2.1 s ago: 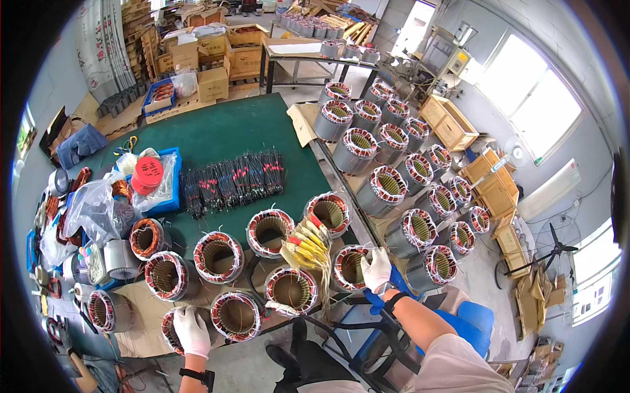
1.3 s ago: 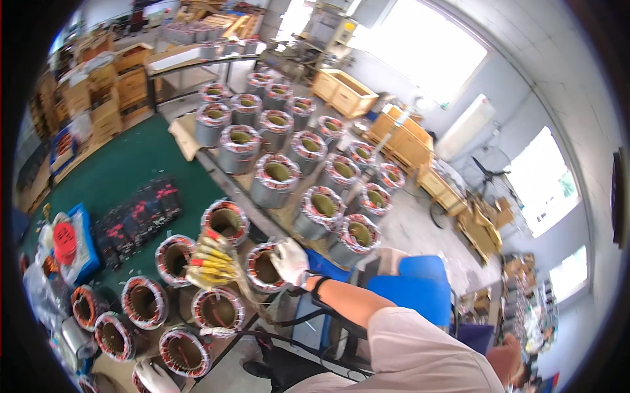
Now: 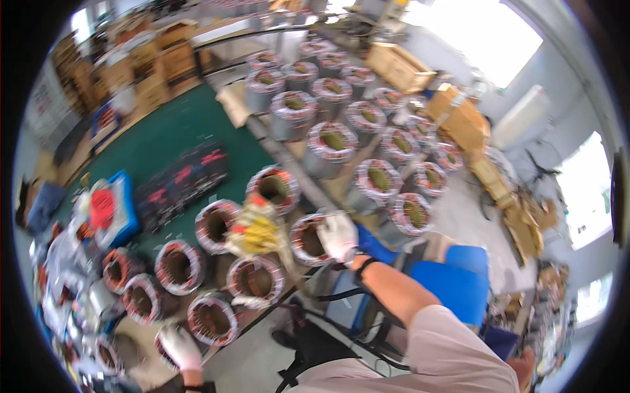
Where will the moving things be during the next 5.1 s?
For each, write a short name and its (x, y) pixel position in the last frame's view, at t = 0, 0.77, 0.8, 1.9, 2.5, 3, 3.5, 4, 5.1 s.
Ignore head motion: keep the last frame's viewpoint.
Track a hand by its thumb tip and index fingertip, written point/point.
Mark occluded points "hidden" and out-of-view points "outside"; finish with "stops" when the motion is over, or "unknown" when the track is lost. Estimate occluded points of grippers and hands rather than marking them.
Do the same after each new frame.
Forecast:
left hand: (177, 334)/(170, 328) (186, 329)/(179, 323) (186, 329)/(179, 323) (185, 328)/(179, 322) (186, 330)/(180, 323) (175, 299)/(169, 293) (184, 316)/(177, 307) (178, 329)/(173, 322) (294, 352)/(302, 345)
right hand: (320, 226)/(325, 225) (330, 224)/(336, 221) (330, 224)/(336, 221) (333, 224)/(338, 218) (330, 225)/(336, 223) (323, 225)/(329, 223) (319, 226)/(323, 223) (318, 228)/(323, 225) (327, 368)/(328, 363)

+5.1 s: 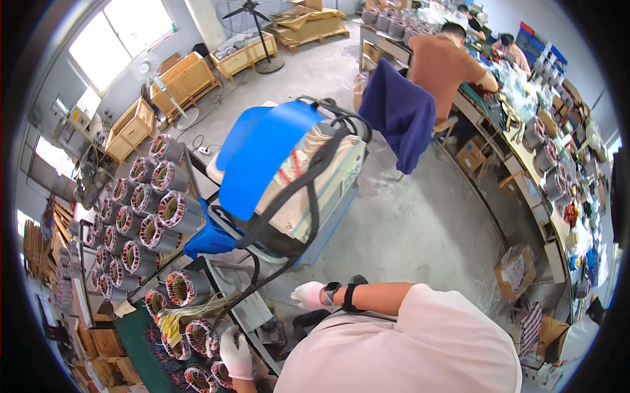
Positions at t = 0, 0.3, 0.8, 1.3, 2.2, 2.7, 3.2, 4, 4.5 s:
test board with yellow and red alligator clips and leads: (171, 324) (171, 324) (171, 324) (171, 324) (176, 336) (139, 276) (137, 260) (138, 248) (137, 253)
left hand: (240, 338)/(236, 330) (275, 325)/(271, 317) (245, 329)/(243, 325) (181, 341)/(184, 335) (188, 341)/(188, 336) (203, 350)/(203, 358) (201, 348)/(208, 356) (188, 310)/(192, 319) (171, 360)/(172, 364)
right hand: (299, 303)/(298, 299) (337, 286)/(333, 282) (330, 281)/(330, 277) (256, 294)/(257, 290) (181, 337)/(183, 335) (144, 271)/(146, 271) (142, 254)/(146, 254) (150, 246)/(148, 245) (140, 244)/(144, 240)

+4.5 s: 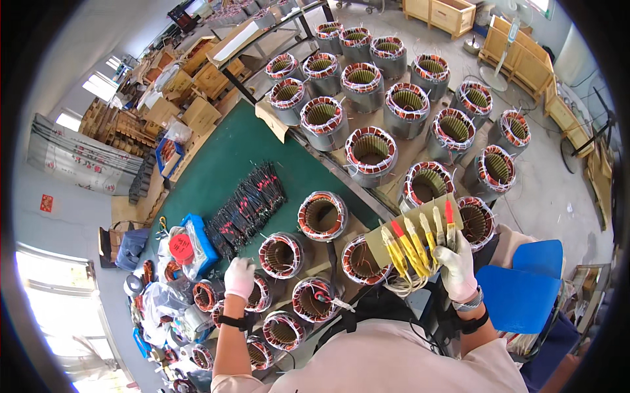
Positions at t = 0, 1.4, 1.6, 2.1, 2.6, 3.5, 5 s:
test board with yellow and red alligator clips and leads: (414, 235) (387, 238) (377, 250) (368, 258) (370, 248) (368, 235) (364, 237)
left hand: (256, 264)/(252, 263) (342, 232)/(345, 222) (351, 231)/(355, 230) (352, 239)/(357, 229) (375, 235)/(374, 218) (350, 225)/(351, 224) (350, 232)/(352, 232)
right hand: (434, 249)/(430, 221) (416, 230)/(409, 216) (405, 234)/(400, 224) (394, 240)/(385, 230) (394, 232)/(392, 217) (388, 238)/(394, 204) (385, 240)/(391, 205)

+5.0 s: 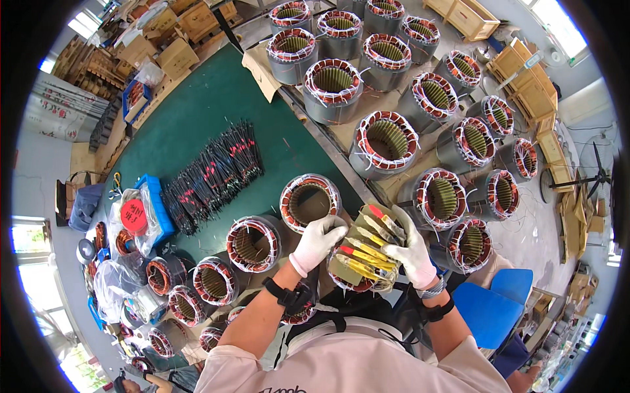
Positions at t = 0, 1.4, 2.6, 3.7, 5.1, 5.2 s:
test board with yellow and red alligator clips and leads: (366, 246) (370, 235) (364, 237) (355, 228) stops
left hand: (343, 230)/(344, 229) (318, 214)/(330, 215) (339, 256)/(342, 248) (328, 201)/(331, 196) (299, 183)/(293, 183) (301, 181)/(297, 175)
right hand: (386, 250)/(395, 208) (373, 253)/(361, 248) (382, 283)/(368, 289) (377, 224)/(374, 205) (373, 220)/(372, 203) (373, 220)/(371, 203)

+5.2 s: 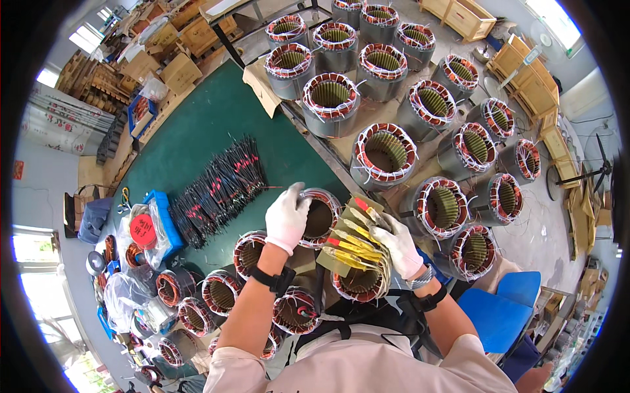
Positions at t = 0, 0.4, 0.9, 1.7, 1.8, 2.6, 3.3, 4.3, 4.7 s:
left hand: (302, 195)/(298, 190) (282, 186)/(284, 186) (302, 201)/(300, 181) (309, 240)/(313, 234) (309, 241)/(313, 234) (328, 220)/(335, 217) (321, 256)/(321, 261) (343, 265)/(346, 259) (260, 202)/(269, 192)
right hand: (373, 231)/(371, 214) (370, 231)/(369, 215) (370, 232)/(382, 200) (373, 243)/(376, 205) (372, 244)/(376, 205) (371, 250)/(373, 206) (371, 248)/(375, 205) (367, 252)/(351, 249) (367, 248)/(359, 237)

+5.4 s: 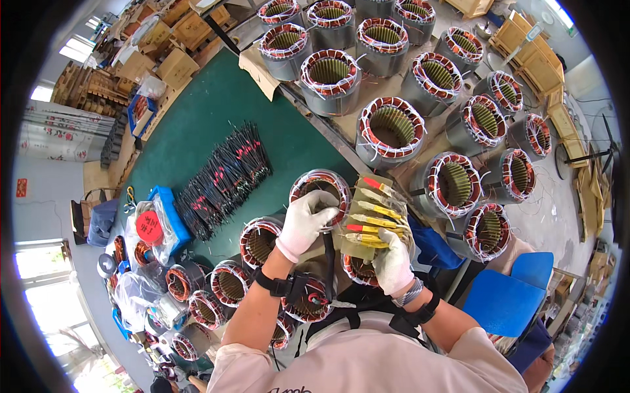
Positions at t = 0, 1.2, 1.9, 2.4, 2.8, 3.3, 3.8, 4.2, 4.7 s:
left hand: (335, 212)/(336, 204) (333, 220)/(335, 215) (287, 279)/(286, 266) (287, 356)/(290, 346) (265, 371)/(271, 364) (312, 356)/(311, 351) (311, 371)/(312, 366) (311, 376)/(308, 372) (312, 362)/(306, 356)
right hand: (381, 231)/(373, 217) (380, 231)/(368, 221) (387, 248)/(368, 245) (402, 308)/(402, 294) (386, 355)/(388, 345) (424, 341)/(423, 338) (453, 330)/(461, 325) (426, 352)/(422, 351) (412, 364)/(409, 363)

